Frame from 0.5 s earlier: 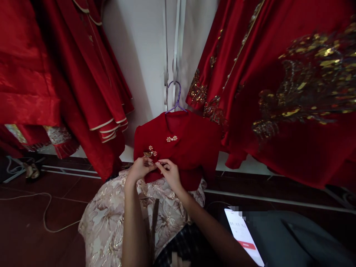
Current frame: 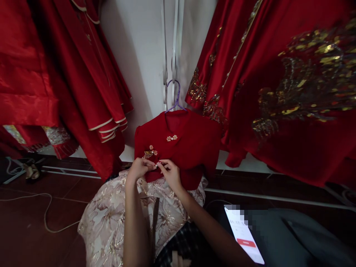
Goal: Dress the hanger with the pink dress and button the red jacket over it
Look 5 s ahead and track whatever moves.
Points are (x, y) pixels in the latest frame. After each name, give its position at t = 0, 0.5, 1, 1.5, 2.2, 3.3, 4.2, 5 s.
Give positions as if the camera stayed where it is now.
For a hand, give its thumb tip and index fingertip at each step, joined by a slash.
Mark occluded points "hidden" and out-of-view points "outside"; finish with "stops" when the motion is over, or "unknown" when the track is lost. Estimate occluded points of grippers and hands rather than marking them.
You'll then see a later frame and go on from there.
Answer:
red jacket with flower clasps: (177, 146) (177, 145) (176, 145) (176, 145) (177, 146) (181, 148) (178, 132) (144, 166)
pink floral brocade dress: (146, 211) (146, 211) (146, 211) (146, 211) (146, 211) (146, 211) (146, 211) (162, 193)
left hand: (157, 168)/(156, 167) (157, 170)/(153, 164) (159, 169)/(156, 167) (160, 167)/(156, 166) (154, 150)/(156, 152) (178, 140)/(176, 138) (140, 129)/(138, 119) (153, 124)/(154, 127)
right hand: (159, 164)/(159, 162) (173, 156)/(172, 153) (163, 165)/(163, 161) (162, 165)/(162, 165) (175, 165)/(172, 165) (191, 181)/(188, 181) (185, 122)/(195, 122) (218, 123)/(213, 125)

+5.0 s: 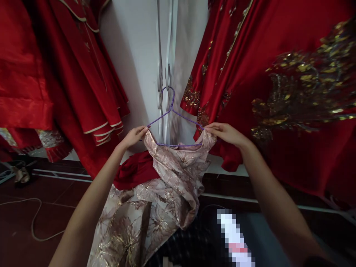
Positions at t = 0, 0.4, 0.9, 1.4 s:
left hand: (147, 129)/(148, 132) (134, 144)/(134, 148) (175, 148)/(175, 149) (175, 155)/(175, 156)
right hand: (207, 129)/(204, 131) (222, 141)/(220, 140) (205, 139)/(201, 137) (234, 132)/(233, 131)

